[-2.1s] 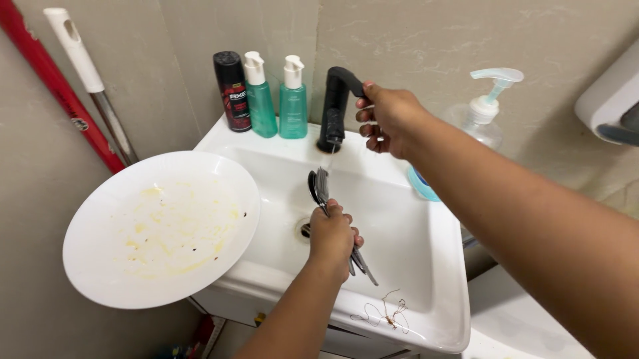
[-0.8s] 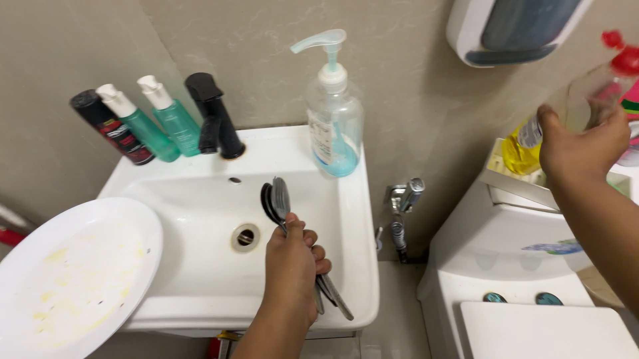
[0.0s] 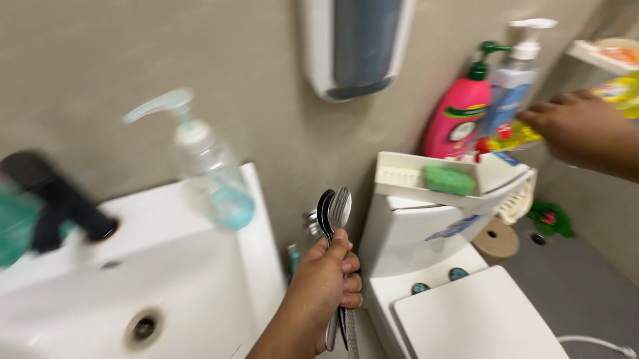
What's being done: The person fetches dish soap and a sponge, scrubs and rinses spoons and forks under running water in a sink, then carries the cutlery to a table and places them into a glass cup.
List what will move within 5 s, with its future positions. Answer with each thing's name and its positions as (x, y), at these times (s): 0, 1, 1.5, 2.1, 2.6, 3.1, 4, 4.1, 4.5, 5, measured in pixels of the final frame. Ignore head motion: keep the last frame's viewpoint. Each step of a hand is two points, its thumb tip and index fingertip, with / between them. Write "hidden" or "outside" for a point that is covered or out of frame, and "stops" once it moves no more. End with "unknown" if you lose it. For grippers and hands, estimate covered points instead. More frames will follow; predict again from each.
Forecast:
bunch of metal spoons and forks: (338, 265) (363, 248) (338, 253) (213, 322) (128, 231) (186, 136) (192, 326) (198, 335) (224, 332) (225, 333)
yellow dish soap bottle with red cap: (569, 118) (525, 114) (457, 124) outside stops
green sponge with dark scouring side: (448, 181) (448, 181) (448, 181) (400, 170) (535, 165) (237, 274) (192, 354) (159, 347) (186, 305) (189, 316)
black faucet lever: (28, 172) (28, 172) (28, 172) (28, 172) (28, 172) (213, 137) outside stops
left hand: (342, 228)/(349, 250) (365, 209)/(370, 228) (338, 210)/(346, 232) (212, 280)/(220, 309) (110, 184)/(132, 206) (188, 104)/(197, 114) (187, 276)/(212, 295) (194, 289)/(217, 309) (227, 294)/(239, 307) (231, 298)/(242, 307)
right hand: (553, 135)/(522, 116) (508, 154)/(499, 114) (447, 132)/(452, 107) (409, 187)/(407, 163) (515, 208)/(523, 192) (271, 280)/(259, 264) (308, 248)/(316, 215) (281, 243)/(292, 204) (221, 283)/(240, 237) (235, 282)/(242, 247)

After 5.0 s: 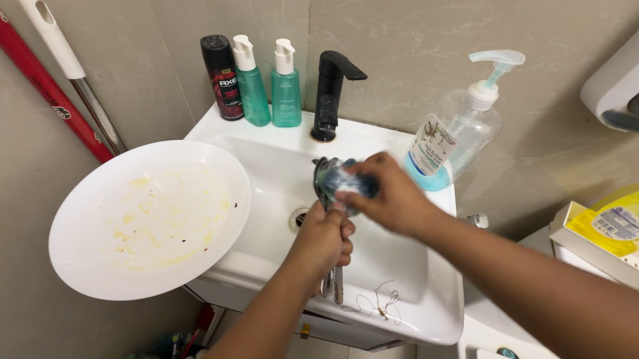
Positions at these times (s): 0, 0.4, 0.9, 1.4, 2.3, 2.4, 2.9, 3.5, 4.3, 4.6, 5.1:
bunch of metal spoons and forks: (332, 229) (334, 224) (335, 225) (329, 234) (329, 232) (332, 232) (336, 212) (330, 217) (340, 232) (339, 228) (332, 221)
green sponge with dark scouring side: (349, 183) (345, 180) (342, 181) (336, 187) (355, 182) (346, 186) (336, 165) (330, 174) (335, 191) (335, 189) (356, 171)
left hand: (340, 203)/(347, 212) (334, 199)/(349, 211) (333, 204)/(351, 206) (322, 205)/(344, 213) (327, 208)/(347, 214) (330, 210)/(349, 218) (334, 212)/(348, 219) (327, 214)/(333, 216) (341, 235)/(333, 224) (343, 241)/(327, 220) (330, 223)/(325, 219)
right hand: (344, 191)/(351, 166) (353, 192)/(351, 165) (350, 189)/(344, 160) (340, 197)/(338, 169) (346, 185)/(352, 165) (339, 193)/(348, 169) (332, 185)/(333, 163) (331, 186)/(332, 165) (332, 193)/(332, 172) (333, 194)/(328, 175) (353, 169)/(352, 152)

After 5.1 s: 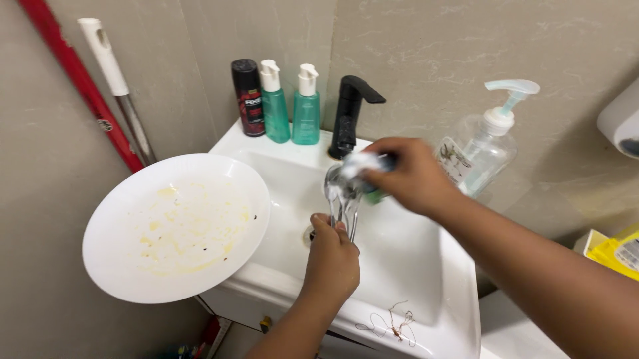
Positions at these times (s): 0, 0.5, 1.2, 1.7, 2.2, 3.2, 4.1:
bunch of metal spoons and forks: (342, 224) (353, 239) (359, 237) (356, 230) (352, 234) (355, 240) (355, 241)
green sponge with dark scouring side: (368, 173) (385, 208) (365, 179) (361, 182) (398, 185) (370, 194) (368, 206)
left hand: (341, 227)/(336, 222) (363, 223)/(367, 234) (356, 221)/(365, 236) (356, 223)/(362, 237) (356, 223)/(363, 235) (355, 224)/(367, 232) (363, 230)/(364, 240)
right hand: (365, 174)/(365, 157) (386, 211)/(395, 193) (364, 186)/(365, 166) (363, 189)/(360, 169) (391, 195)/(401, 171) (370, 210)/(367, 188) (368, 215)/(364, 193)

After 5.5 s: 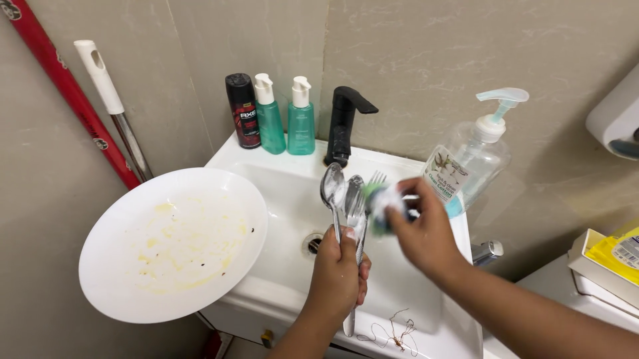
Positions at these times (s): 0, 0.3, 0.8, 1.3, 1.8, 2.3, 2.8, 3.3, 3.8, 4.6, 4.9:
bunch of metal spoons and forks: (349, 241) (352, 241) (368, 235) (366, 237) (369, 234) (360, 225) (367, 231) (351, 216) (384, 234) (366, 173) (323, 172)
green sponge with dark scouring side: (387, 205) (391, 201) (385, 198) (391, 202) (397, 204) (369, 208) (381, 180) (407, 168) (398, 215) (401, 212) (427, 204)
left hand: (349, 230)/(359, 240) (346, 225)/(364, 242) (371, 229)/(374, 232) (368, 251)/(360, 230) (379, 241)/(370, 235) (368, 233)/(364, 227) (372, 245)/(365, 250) (361, 225)/(357, 226) (384, 237)/(393, 245) (360, 126)/(378, 134) (306, 130)/(324, 140)
right hand: (388, 210)/(397, 193) (404, 197)/(397, 192) (399, 199)/(397, 194) (381, 192)/(408, 190) (387, 197)/(368, 204) (377, 191)/(367, 190) (376, 164)/(391, 152) (412, 158)/(414, 140) (381, 209)/(374, 212) (381, 206)/(374, 192) (399, 210)/(390, 188)

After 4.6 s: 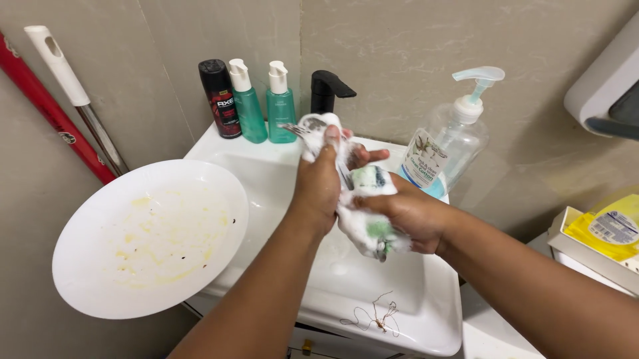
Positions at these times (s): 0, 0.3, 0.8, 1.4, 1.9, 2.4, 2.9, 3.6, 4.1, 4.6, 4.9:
bunch of metal spoons and forks: (337, 172) (294, 174) (326, 216) (330, 228) (344, 216) (367, 209) (375, 212) (374, 208) (372, 208) stops
green sponge with dark scouring side: (371, 210) (395, 202) (177, 182) (177, 216) stops
left hand: (328, 125)/(346, 132) (273, 132)/(293, 141) (308, 184)/(310, 193) (305, 186)/(321, 201) (328, 175)/(344, 181) (340, 162)/(335, 157) (336, 175)/(327, 163) (325, 182)/(334, 150) (324, 168)/(335, 146) (325, 169)/(313, 158) (324, 180)/(308, 159)
right hand: (354, 205)/(347, 189) (371, 208)/(362, 186) (184, 209)/(185, 139) (245, 112)/(242, 85) (343, 198)/(337, 194) (349, 198)/(355, 214) (358, 200)/(357, 214) (362, 203)/(357, 211) (368, 201)/(365, 208) (356, 203)/(349, 210) (353, 200)/(351, 203)

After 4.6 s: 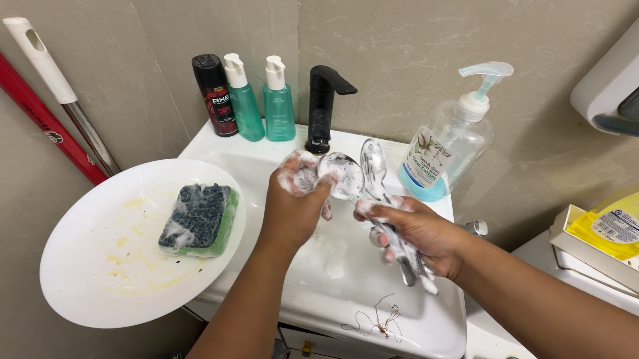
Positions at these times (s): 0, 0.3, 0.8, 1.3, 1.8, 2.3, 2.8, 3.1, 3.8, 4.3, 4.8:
bunch of metal spoons and forks: (383, 213) (380, 211) (376, 217) (373, 223) (369, 220) (368, 227) (366, 224) (369, 224) (372, 222) (372, 217) (371, 216)
left hand: (336, 173)/(323, 161) (335, 183)/(318, 162) (327, 179)/(318, 165) (335, 178)/(315, 164) (340, 192)/(335, 182) (334, 198)/(322, 182) (326, 193)/(312, 178) (332, 196)/(334, 170) (331, 181)/(340, 169) (342, 196)/(341, 169) (336, 186)/(333, 173)
right hand: (368, 206)/(359, 213) (365, 204)/(362, 206) (362, 205)/(359, 216) (357, 212)/(357, 222) (358, 212)/(350, 223) (353, 218)/(344, 230) (352, 217)/(337, 231) (352, 223)/(336, 234) (353, 217)/(356, 217) (358, 197)/(354, 206) (360, 200)/(357, 207)

